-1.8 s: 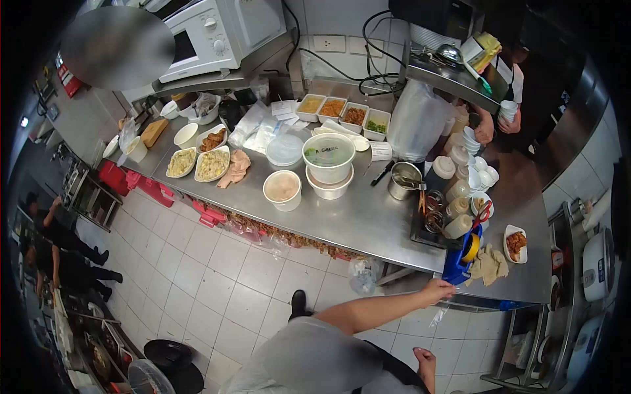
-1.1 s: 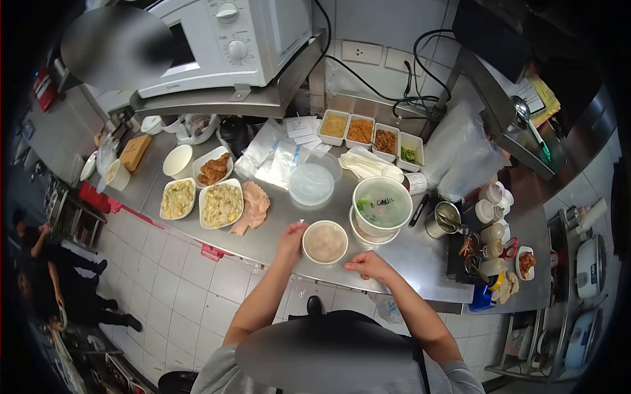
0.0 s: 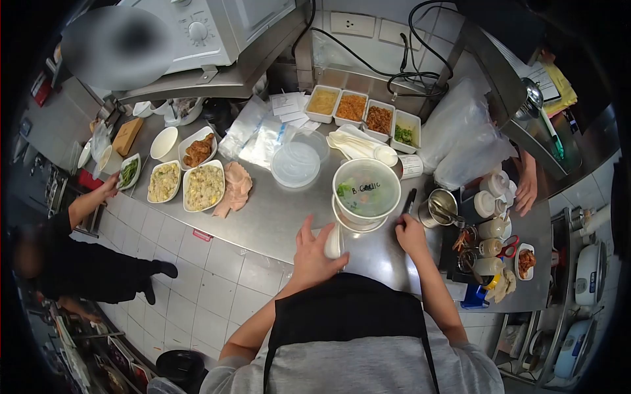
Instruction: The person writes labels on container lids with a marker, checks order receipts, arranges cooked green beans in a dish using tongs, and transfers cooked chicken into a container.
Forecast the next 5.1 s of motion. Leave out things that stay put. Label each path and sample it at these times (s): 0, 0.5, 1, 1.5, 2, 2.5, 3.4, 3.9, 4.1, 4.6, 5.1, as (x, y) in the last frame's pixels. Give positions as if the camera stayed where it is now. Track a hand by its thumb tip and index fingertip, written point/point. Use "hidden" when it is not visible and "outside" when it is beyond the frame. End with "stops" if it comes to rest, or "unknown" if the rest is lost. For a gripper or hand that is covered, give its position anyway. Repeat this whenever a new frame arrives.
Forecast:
small lidded paper tub: (332, 241) (290, 216) (290, 216) (290, 216) (290, 216) (290, 216) (290, 216) (290, 216) (300, 214) (371, 167) (376, 164)
black marker: (408, 205) (372, 252) (359, 230) (317, 202) (311, 208) (311, 207) (322, 203) (331, 200) (334, 242) (429, 257) (430, 247)
black marker cap: (385, 224) (344, 255) (286, 268) (271, 220) (270, 221) (271, 221) (271, 221) (270, 212) (281, 197) (342, 132) (347, 235)
left hand: (340, 251)/(326, 222) (296, 250)/(281, 221) (282, 273)/(284, 276) (282, 221)/(275, 220) (282, 220)/(275, 220) (282, 221)/(275, 220) (282, 221)/(275, 221) (284, 216)/(274, 213) (291, 200)/(284, 198) (346, 138)/(339, 138) (366, 245)/(356, 241)
right hand: (401, 224)/(401, 220) (376, 259)/(378, 246) (389, 171)/(364, 224) (284, 201)/(290, 204) (286, 210)/(297, 216) (287, 209)/(297, 215) (298, 203)/(310, 209) (304, 196)/(313, 207) (295, 242)/(309, 251) (411, 243)/(409, 236) (429, 259)/(418, 247)

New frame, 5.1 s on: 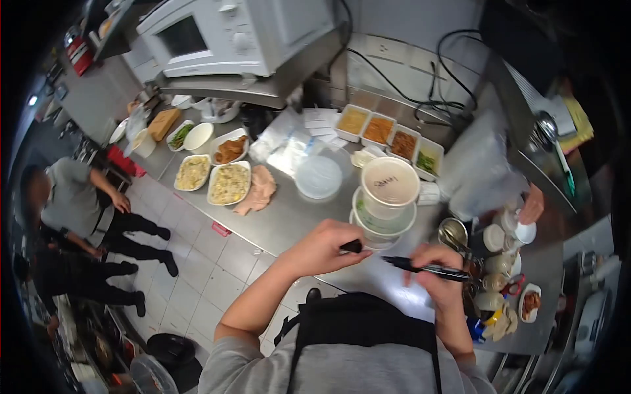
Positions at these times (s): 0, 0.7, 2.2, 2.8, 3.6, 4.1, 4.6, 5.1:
black marker: (426, 268) (373, 285) (317, 215) (340, 216) stops
black marker cap: (351, 246) (344, 275) (318, 205) (344, 207) stops
left hand: (366, 256)/(356, 251) (357, 285)/(353, 281) (166, 179)/(168, 177) (182, 184)/(190, 186) (233, 254)/(227, 244) (260, 360)/(271, 367) (241, 276)/(259, 277) (171, 220)/(176, 219)
right hand: (420, 277)/(413, 264) (364, 288)/(353, 285) (295, 231)/(297, 217) (292, 241)/(293, 232) (298, 242)/(299, 234) (310, 248)/(304, 240) (311, 250)/(308, 244) (279, 243)/(276, 240)

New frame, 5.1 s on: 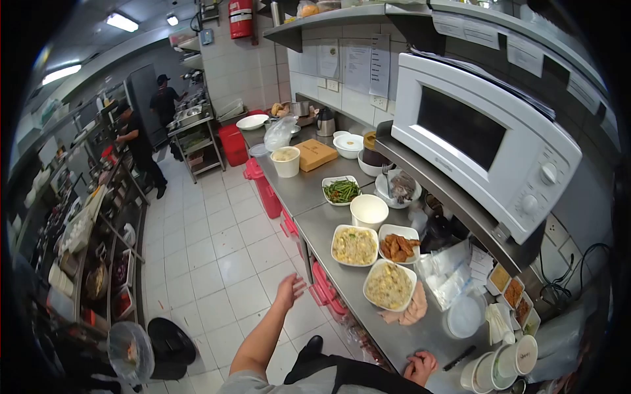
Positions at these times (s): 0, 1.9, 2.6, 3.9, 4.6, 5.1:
black marker: (459, 358) (459, 358) (454, 373) (441, 349) (439, 368) (455, 364)
black marker cap: (468, 351) (468, 351) (456, 368) (419, 322) (409, 339) (410, 343)
large lidded tub of fried rice: (285, 161) hidden (438, 354) stops

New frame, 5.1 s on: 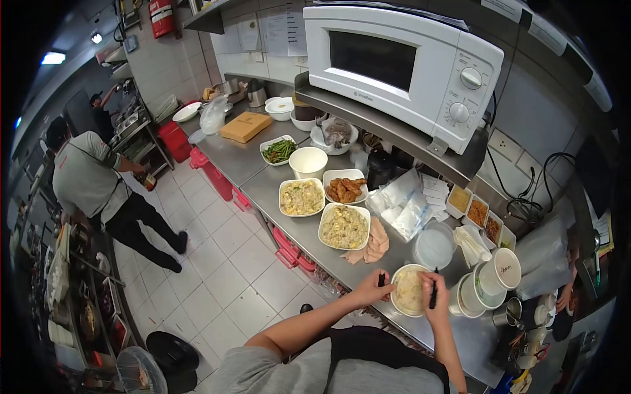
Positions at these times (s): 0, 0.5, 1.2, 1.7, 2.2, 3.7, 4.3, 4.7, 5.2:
black marker: (434, 291) (439, 278) (427, 274) hidden hidden (433, 287) (429, 287) (445, 282) (428, 298)
left hand: (396, 286)/(389, 280) (395, 286)/(387, 280) (398, 291)/(389, 282) (400, 291)/(394, 277) (398, 292)/(395, 281) (396, 288)/(388, 283) (395, 289)/(388, 283) (395, 287)/(387, 281) (410, 290)/(411, 286)
right hand: (426, 281)/(426, 278) (436, 275)/(430, 266) (428, 276)/(425, 275) (424, 284)/(431, 272) (425, 279)/(430, 267) (417, 281)/(421, 289) (418, 281)/(421, 290) (436, 275)/(434, 277) (428, 290)/(413, 287)

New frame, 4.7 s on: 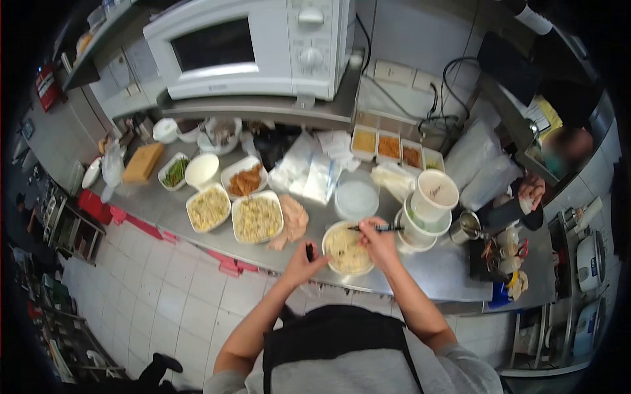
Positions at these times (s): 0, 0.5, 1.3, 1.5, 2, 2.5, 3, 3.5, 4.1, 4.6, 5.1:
small lidded paper tub: (436, 192) (436, 192) (436, 192) (436, 192) (436, 192) (436, 192) (470, 217) (473, 208) stops
black marker: (377, 229) (360, 253) (369, 275) (378, 278) (385, 263) (356, 245) stops
black marker cap: (310, 252) hidden hidden hidden (384, 251) (352, 231) stops
large lidded tub of fried rice: (348, 248) (348, 248) (348, 248) (348, 248) (353, 250) (336, 275) (407, 250) (413, 221) stops
large labelled tub of greens: (425, 221) (425, 221) (425, 221) (425, 221) (425, 221) (425, 221) (460, 242) (458, 235) stops
large white tub of brown food: (411, 241) (411, 241) (411, 241) (411, 241) (411, 241) (408, 240) (442, 259) (442, 250) stops
white order receipt: hidden hidden hidden hidden hidden hidden hidden hidden hidden (514, 66) (372, 43)
white order receipt: hidden hidden hidden hidden hidden hidden hidden hidden hidden (507, 31) outside
left hand: (326, 255)/(316, 253) (332, 256)/(336, 250) (350, 279)/(352, 270) (359, 276)/(362, 269) (330, 232)/(336, 232) (309, 259)/(319, 259) (388, 232)/(392, 229) (383, 187)/(386, 194) (438, 196)/(447, 191) (447, 107)/(462, 126) outside
right hand: (361, 227)/(361, 230) (353, 248)/(338, 251) (349, 277)/(337, 287) (356, 277)/(349, 288) (386, 280)/(387, 265) (428, 242)/(432, 234) (458, 263)/(461, 254) (516, 236)/(506, 246) (532, 50)/(536, 51) (530, 65)/(523, 53) (400, 51)/(381, 30)

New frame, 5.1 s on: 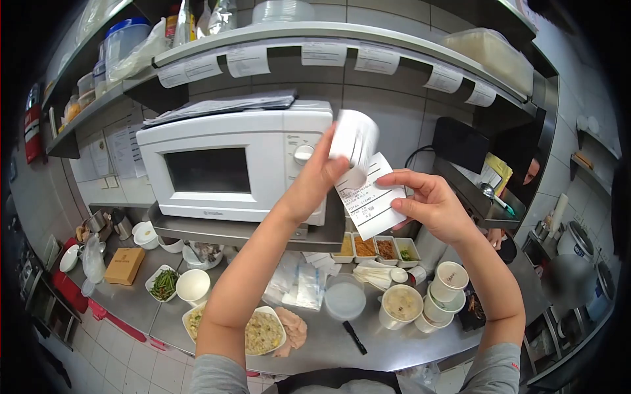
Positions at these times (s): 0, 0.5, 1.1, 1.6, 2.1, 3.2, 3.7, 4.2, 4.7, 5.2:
white order receipt: (373, 197) (276, 113) (304, 41) (293, 57) hidden hidden hidden hidden hidden hidden
white order receipt: (353, 141) (161, 115) (128, 169) (183, 211) (299, 312) (390, 313) (310, 301) (307, 279) (309, 281) (316, 293)
left hand: (346, 165)/(354, 134) (163, 115)/(187, 91) (119, 174)/(138, 145) (180, 222)/(143, 188) (294, 326)/(302, 309) (392, 325)/(390, 309) (311, 314)/(310, 290) (297, 297)/(306, 268) (301, 299)/(292, 259) (308, 311)/(318, 289)
right hand: (394, 202)/(378, 184) (310, 122)/(285, 112) (327, 56)/(311, 41) (307, 58)/(305, 43) (361, 339)/(341, 325) (469, 317)/(454, 312) (429, 328)/(415, 319) (416, 341)/(406, 328) (413, 340)/(403, 327) (418, 343)/(408, 333)

